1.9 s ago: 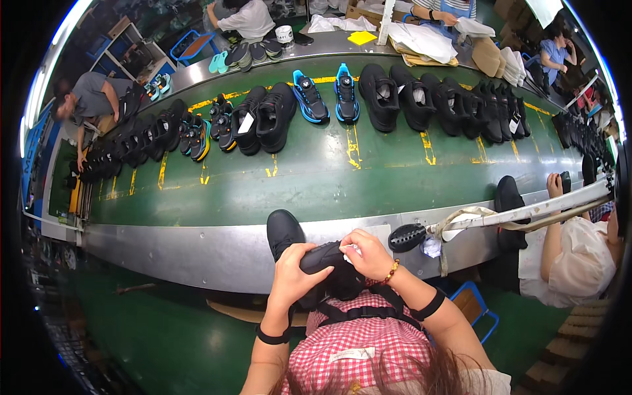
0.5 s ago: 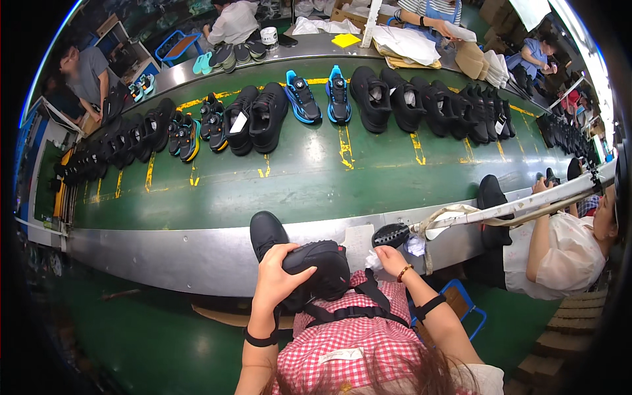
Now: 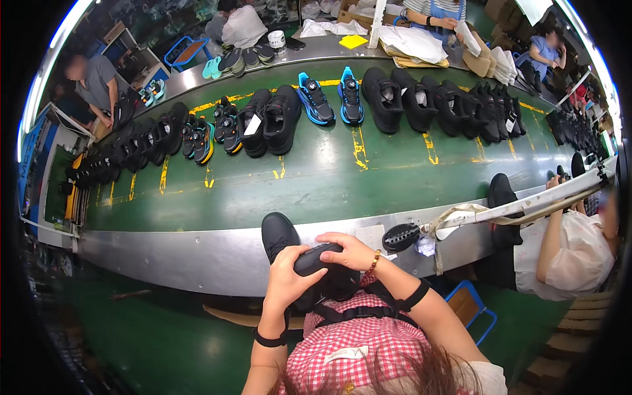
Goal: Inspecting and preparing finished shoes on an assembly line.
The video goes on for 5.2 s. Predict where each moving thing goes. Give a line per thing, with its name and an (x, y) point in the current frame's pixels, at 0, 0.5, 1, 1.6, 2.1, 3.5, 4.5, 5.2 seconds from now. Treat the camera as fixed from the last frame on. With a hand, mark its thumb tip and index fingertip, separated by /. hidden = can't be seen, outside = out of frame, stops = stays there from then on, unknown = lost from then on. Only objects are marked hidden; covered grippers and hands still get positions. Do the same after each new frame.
black sneaker with hang tag: (326, 269) (320, 271) (312, 269) (308, 271) (294, 263) (341, 206) (306, 220) (303, 238)
black sneaker: (279, 237) (279, 237) (279, 237) (279, 237) (279, 237) (266, 255) (239, 235) (255, 249)
left hand: (322, 271)/(307, 250) (312, 268)/(299, 250) (300, 270)/(287, 251) (303, 271)/(289, 251) (284, 261)/(272, 241) (273, 290)/(266, 275) (227, 276)/(227, 254) (220, 260)/(226, 259)
right hand: (324, 253)/(321, 235) (307, 255)/(303, 250) (300, 257)/(296, 250) (315, 253)/(302, 247) (313, 229)/(310, 224) (358, 237)/(335, 232) (328, 251)/(329, 229) (329, 235)/(333, 232)

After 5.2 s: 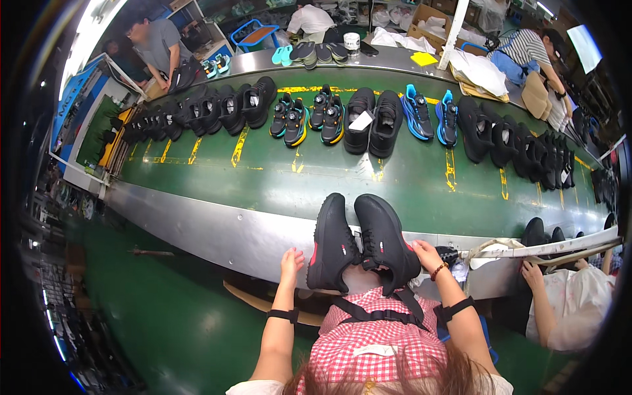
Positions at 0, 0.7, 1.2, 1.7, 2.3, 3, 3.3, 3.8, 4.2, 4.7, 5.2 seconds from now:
black sneaker with hang tag: (385, 242) (384, 235) (365, 240) (362, 237) (356, 237) (353, 237) (351, 237) (347, 236) (342, 235) (336, 232) (334, 228)
black sneaker: (331, 244) (314, 237) (330, 242) (327, 239) (322, 240) (319, 239) (318, 240) (314, 239) (310, 237) (305, 234) (304, 235)
left hand: (292, 248)/(296, 247) (314, 262)/(302, 242) (324, 273)/(322, 253) (331, 260)/(331, 244) (323, 237)/(325, 234) (320, 233)/(321, 233) (318, 234)/(319, 233) (314, 233)/(314, 232) (311, 235)/(313, 233) (311, 255)/(316, 241) (290, 233)/(288, 221)
right hand: (413, 244)/(413, 242) (394, 252)/(400, 224) (382, 260)/(387, 244) (365, 258)/(361, 245) (360, 238)/(358, 234) (354, 231)/(354, 232) (352, 232)/(352, 232) (348, 231)/(347, 231) (344, 235)/(341, 229) (336, 264)/(332, 242) (320, 283)/(316, 266)

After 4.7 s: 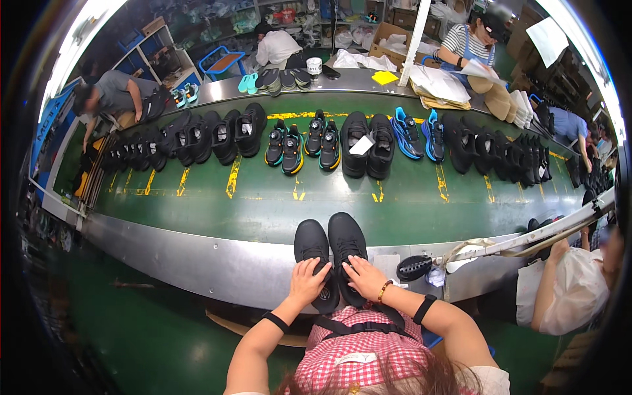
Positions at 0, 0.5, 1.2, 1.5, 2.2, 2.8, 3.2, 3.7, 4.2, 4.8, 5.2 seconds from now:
black sneaker with hang tag: (349, 255) (346, 251) (340, 251) (338, 251) (334, 251) (328, 252) (325, 251) (310, 240) (273, 173) (274, 160) (235, 141)
black sneaker: (314, 261) (312, 262) (305, 260) (302, 261) (300, 260) (297, 262) (294, 263) (283, 255) (280, 209) (280, 208) (230, 184)
black sneaker: (225, 137) (225, 137) (225, 137) (225, 137) (225, 137) (225, 137) (225, 137) (225, 137) (225, 137) (216, 179) (204, 267)
black sneaker with hang tag: (250, 129) (250, 129) (250, 129) (250, 129) (250, 129) (250, 129) (250, 129) (250, 129) (250, 129) (242, 173) (237, 255)
left hand: (326, 280)/(331, 266) (301, 261)/(296, 250) (278, 277)/(287, 281) (274, 274)/(285, 281) (272, 276)/(284, 282) (272, 277)/(283, 283) (270, 277)/(282, 282) (250, 234)/(254, 238) (251, 157)/(242, 140) (236, 200)/(230, 192) (232, 313)/(232, 300)
right hand: (351, 285)/(346, 264) (339, 306)/(332, 291) (326, 311)/(319, 294) (325, 309)/(317, 295) (320, 307)/(312, 291) (317, 311)/(311, 298) (314, 312)/(310, 298) (302, 289)/(303, 275) (290, 225)/(290, 217) (288, 194)/(286, 190) (242, 153)/(238, 157)

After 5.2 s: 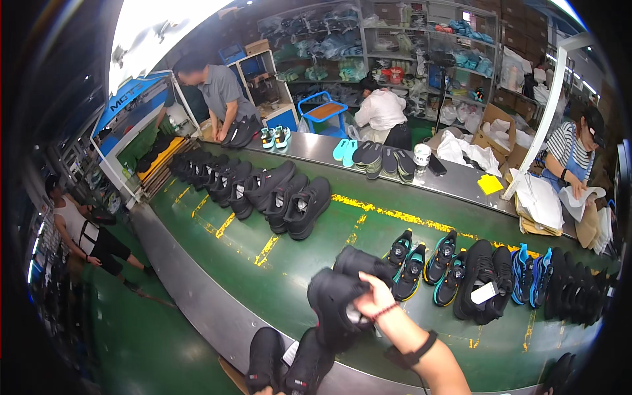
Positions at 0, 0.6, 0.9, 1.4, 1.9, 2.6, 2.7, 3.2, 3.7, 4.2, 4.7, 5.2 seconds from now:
black sneaker with hang tag: (363, 270) (385, 231) (379, 237) stops
black sneaker: (334, 304) (340, 231) stops
black sneaker: (265, 361) (256, 352) (255, 348) (269, 357) (315, 381) (311, 388) (302, 385) (306, 387) (305, 387) (305, 385) (301, 384) (296, 381)
black sneaker with hang tag: (309, 363) (302, 352) (299, 353) (310, 361) (354, 393) outside outside outside (344, 394) (344, 392) (341, 390) (336, 389)
left hand: outside outside outside outside/(292, 391) outside outside/(296, 390) outside/(298, 385) outside/(304, 387) (317, 371)/(314, 365) (318, 362)/(311, 362) (315, 361)/(308, 361) (309, 359)/(303, 358)
right hand: (361, 275)/(351, 271) (363, 264)/(364, 245) (350, 297)/(351, 286) unknown

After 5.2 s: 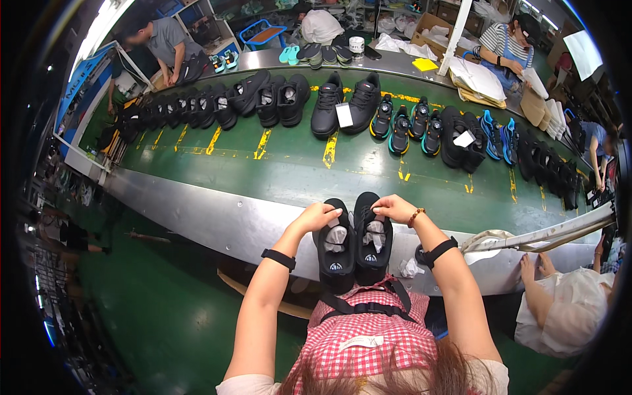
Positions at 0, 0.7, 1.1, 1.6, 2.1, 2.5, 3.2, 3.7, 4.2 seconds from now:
black sneaker: (336, 244) (330, 228) (319, 227) (314, 213) (295, 212) (293, 213) (286, 211) (278, 218) (267, 218)
black sneaker with hang tag: (373, 238) (370, 226) (373, 224) (386, 209) (387, 199) (384, 204) (380, 205) (355, 212) (344, 226)
left hand: (340, 212)/(333, 218) (322, 250)/(316, 228) (308, 265)/(313, 248) (310, 259)/(313, 243) (293, 271)/(290, 259) (286, 271)/(287, 258) (284, 256)/(293, 239) (280, 255)/(267, 232) (238, 271)/(238, 242)
right hand: (374, 212)/(372, 210) (376, 255)/(386, 224) (385, 249)/(383, 236) (390, 226)/(388, 213) (391, 226)/(387, 219) (388, 227)/(381, 223) (383, 227)/(375, 218) (362, 239)/(357, 211) (375, 234)/(374, 218)

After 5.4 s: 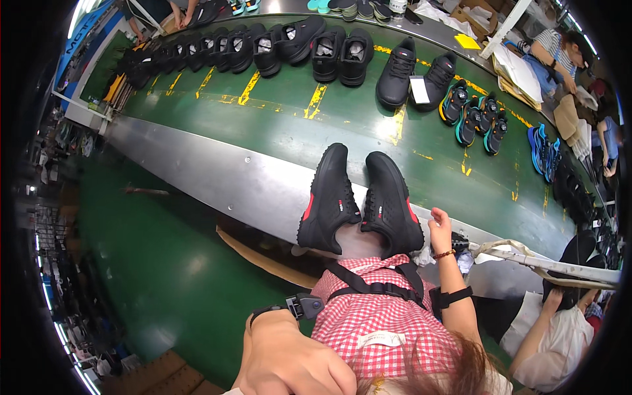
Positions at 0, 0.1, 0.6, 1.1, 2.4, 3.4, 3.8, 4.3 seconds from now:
black sneaker: (329, 200) (329, 200) (326, 198) (322, 191) (312, 165) (311, 191) (313, 186) (357, 156)
black sneaker with hang tag: (391, 203) (391, 203) (386, 202) (390, 197) (389, 167) (365, 194) (365, 193) (369, 200)
left hand: outside outside (317, 213)/(301, 192) (312, 200)/(310, 188) (296, 170)/(318, 163) (291, 200)/(303, 198) (288, 192)/(296, 189) (330, 97)/(325, 70)
right hand: (430, 221)/(434, 210) (428, 219)/(432, 208) (403, 211)/(408, 209) (405, 197)/(398, 199) (408, 172)/(382, 166) (326, 245)/(319, 217) (324, 231)/(318, 220) (358, 183)/(357, 165)

